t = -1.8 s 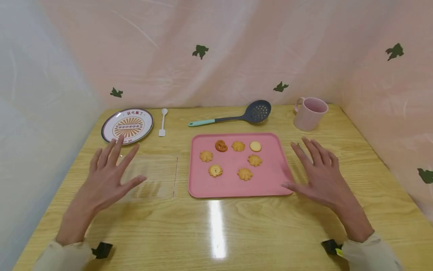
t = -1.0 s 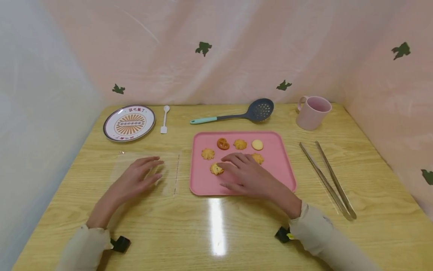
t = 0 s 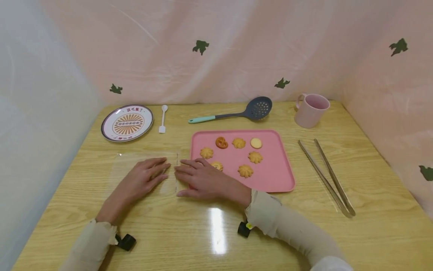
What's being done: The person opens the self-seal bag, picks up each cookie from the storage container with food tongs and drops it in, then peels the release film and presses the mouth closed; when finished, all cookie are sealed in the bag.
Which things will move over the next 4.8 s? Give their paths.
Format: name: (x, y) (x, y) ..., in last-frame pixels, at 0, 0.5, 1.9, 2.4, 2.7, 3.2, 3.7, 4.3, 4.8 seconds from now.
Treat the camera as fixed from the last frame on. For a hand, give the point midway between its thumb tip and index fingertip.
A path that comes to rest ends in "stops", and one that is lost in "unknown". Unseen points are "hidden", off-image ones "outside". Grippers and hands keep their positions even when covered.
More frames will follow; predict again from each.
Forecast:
left hand: (169, 171) (168, 171) (158, 164) stops

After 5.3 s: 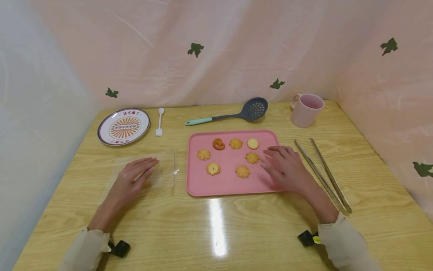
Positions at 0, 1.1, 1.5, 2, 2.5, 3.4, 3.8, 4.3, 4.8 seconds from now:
metal food tongs: (324, 175) (323, 174) (323, 174) (323, 174) (322, 173) (317, 167) (311, 162) (293, 156) (272, 157)
right hand: (263, 158) (324, 166) (324, 169) (322, 170) (323, 169) (319, 165) (311, 160) (292, 156) (271, 159)

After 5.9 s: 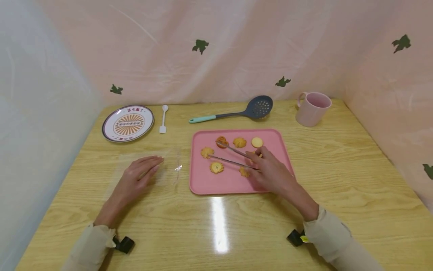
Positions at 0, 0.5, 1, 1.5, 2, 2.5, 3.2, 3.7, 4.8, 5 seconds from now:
metal food tongs: (246, 161) (243, 161) (243, 161) (243, 161) (243, 161) (242, 161) (241, 160) (235, 160) (212, 167) (207, 168)
golden flower-shaped cookie: (207, 152) (207, 152) (207, 152) (207, 152) (207, 152) (207, 152) (205, 152) (197, 155) (173, 166) (169, 167)
right hand: (245, 163) (241, 163) (240, 163) (241, 163) (242, 162) (241, 163) (239, 162) (233, 163) (209, 169) (205, 170)

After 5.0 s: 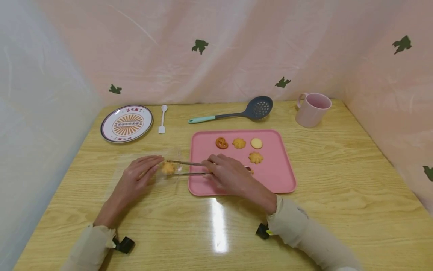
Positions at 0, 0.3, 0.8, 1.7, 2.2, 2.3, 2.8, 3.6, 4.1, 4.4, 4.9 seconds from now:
metal food tongs: (206, 169) (201, 170) (192, 170) (192, 170) (206, 168) (210, 167) (227, 164) (252, 157) stops
golden flower-shaped cookie: (168, 168) (163, 170) hidden hidden (155, 175) stops
right hand: (204, 171) (197, 171) (190, 172) (191, 172) (204, 170) (208, 169) (224, 165) (250, 157) stops

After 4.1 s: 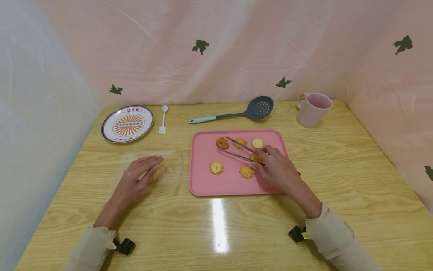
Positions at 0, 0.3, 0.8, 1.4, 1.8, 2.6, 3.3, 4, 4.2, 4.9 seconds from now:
metal food tongs: (256, 157) (256, 157) (255, 157) (254, 157) (254, 157) (253, 156) (242, 161) (226, 168) (222, 169) (205, 170)
brown pretzel-shaped cookie: (223, 143) (223, 143) (222, 143) (222, 144) (222, 144) (219, 144) (207, 151) (188, 162) (183, 163) (166, 169)
right hand: (254, 157) (254, 157) (253, 158) (252, 159) (252, 159) (250, 158) (239, 164) (224, 170) (219, 171) (202, 172)

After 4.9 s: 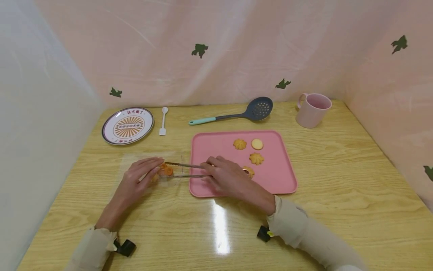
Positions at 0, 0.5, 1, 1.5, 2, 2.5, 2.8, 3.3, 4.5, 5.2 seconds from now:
metal food tongs: (205, 172) (194, 172) (194, 172) (210, 169) (226, 167) (246, 162) (260, 160) (272, 160) stops
brown pretzel-shaped cookie: (166, 170) (163, 172) (160, 174) stops
right hand: (202, 173) (192, 173) (191, 174) (208, 171) (223, 169) (244, 164) (259, 160) (271, 160) stops

